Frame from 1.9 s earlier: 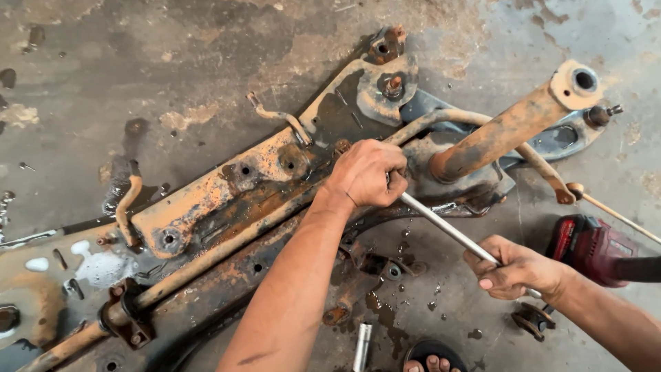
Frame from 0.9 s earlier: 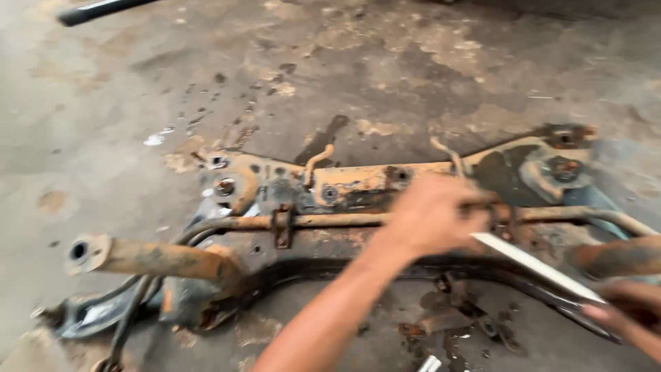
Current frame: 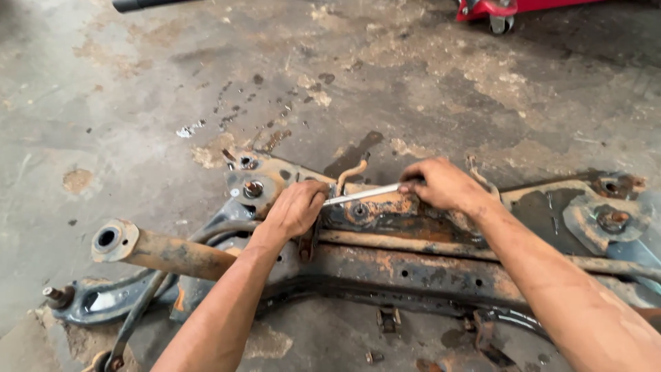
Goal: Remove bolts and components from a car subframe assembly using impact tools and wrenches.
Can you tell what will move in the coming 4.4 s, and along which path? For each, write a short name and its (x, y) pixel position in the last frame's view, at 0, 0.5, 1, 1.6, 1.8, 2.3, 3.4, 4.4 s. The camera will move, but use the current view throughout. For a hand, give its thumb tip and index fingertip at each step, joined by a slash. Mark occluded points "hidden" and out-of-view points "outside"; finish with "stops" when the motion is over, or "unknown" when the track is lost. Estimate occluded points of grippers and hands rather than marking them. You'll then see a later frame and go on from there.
long chrome socket wrench (breaker bar): (372, 192) (381, 196) (382, 203) (382, 193) (373, 170) (367, 207) (370, 223) (357, 215)
left hand: (321, 193)/(325, 189) (321, 193)/(324, 197) (325, 199)/(326, 203) (326, 192)/(327, 194) (313, 173)/(314, 177) (324, 229)/(328, 233) (318, 240)/(316, 242) (302, 226)/(307, 228)
right hand: (402, 188)/(401, 182) (402, 202)/(422, 195) (410, 205)/(423, 197) (406, 197)/(421, 188) (398, 175)/(414, 172) (389, 197)/(394, 177) (397, 217)/(417, 207) (392, 212)/(406, 197)

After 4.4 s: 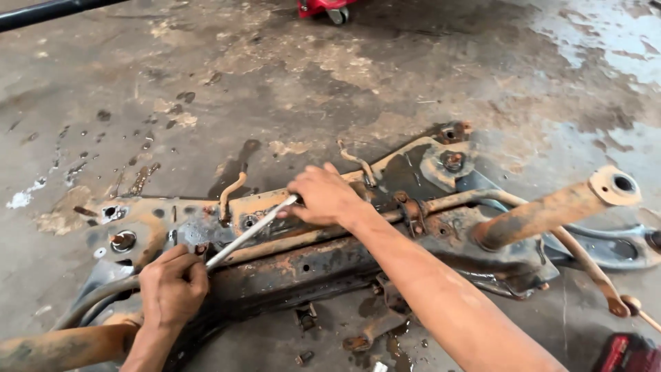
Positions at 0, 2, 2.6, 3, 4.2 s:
long chrome socket wrench (breaker bar): (251, 231) (430, 253) (427, 253) (446, 269) (511, 288)
left hand: (196, 262)/(202, 262) (431, 201)/(432, 199) (432, 209)/(432, 206) (445, 191)/(444, 195) (469, 220)/(466, 218)

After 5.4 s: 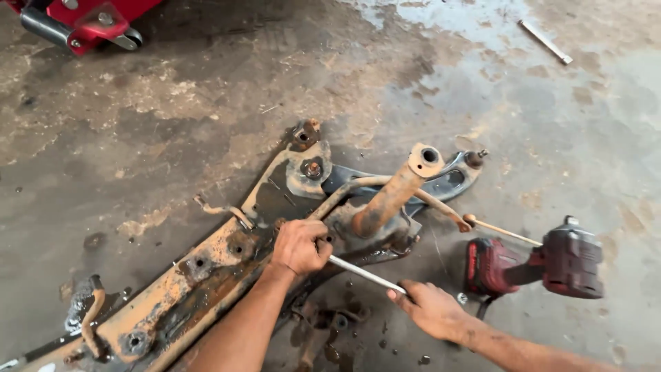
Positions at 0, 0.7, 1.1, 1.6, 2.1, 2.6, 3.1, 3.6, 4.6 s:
long chrome socket wrench (breaker bar): (377, 280) (386, 286) (387, 287) (370, 239) (359, 246) (358, 236) (350, 269) (353, 241) (355, 269)
left hand: (325, 243)/(319, 241) (328, 243)/(324, 237) (338, 244)/(332, 240) (307, 208)/(301, 211) (301, 218)/(297, 220) (303, 218)/(297, 218) (305, 217)/(304, 214) (297, 208)/(294, 214) (305, 207)/(302, 211)
right hand: (392, 297)/(404, 300) (383, 302)/(415, 314) (396, 302)/(422, 318) (385, 252)/(412, 255) (382, 262)/(398, 262) (387, 249)/(401, 242) (372, 293)/(381, 288) (392, 260)/(390, 257) (378, 280)/(371, 293)

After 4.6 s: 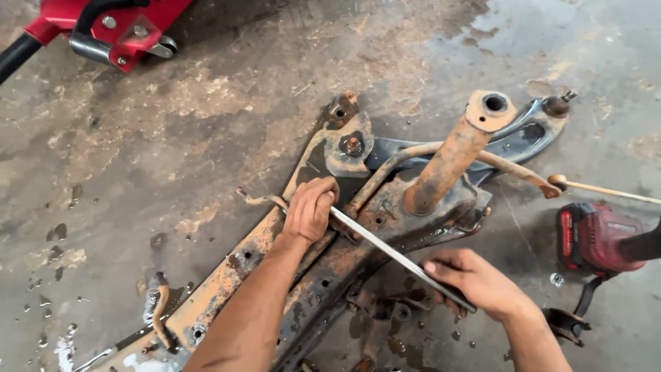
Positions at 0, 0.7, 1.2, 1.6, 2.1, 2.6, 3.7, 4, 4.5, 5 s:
long chrome socket wrench (breaker bar): (398, 256) (360, 277) (355, 271) (391, 283) outside (193, 339) (199, 325) (206, 324) (198, 325) (194, 360)
left hand: (334, 195)/(334, 200) (333, 205)/(337, 199) (331, 203)/(334, 201) (324, 205)/(325, 204) outside outside outside outside outside outside
right hand: (427, 266)/(422, 281) (375, 334)/(379, 325) (373, 327)/(378, 337) (399, 310)/(414, 315) (239, 352)/(268, 340) (218, 302)/(218, 285) (229, 294)/(238, 270) (238, 288)/(245, 277) (225, 289)/(237, 267) (220, 320)/(221, 292)

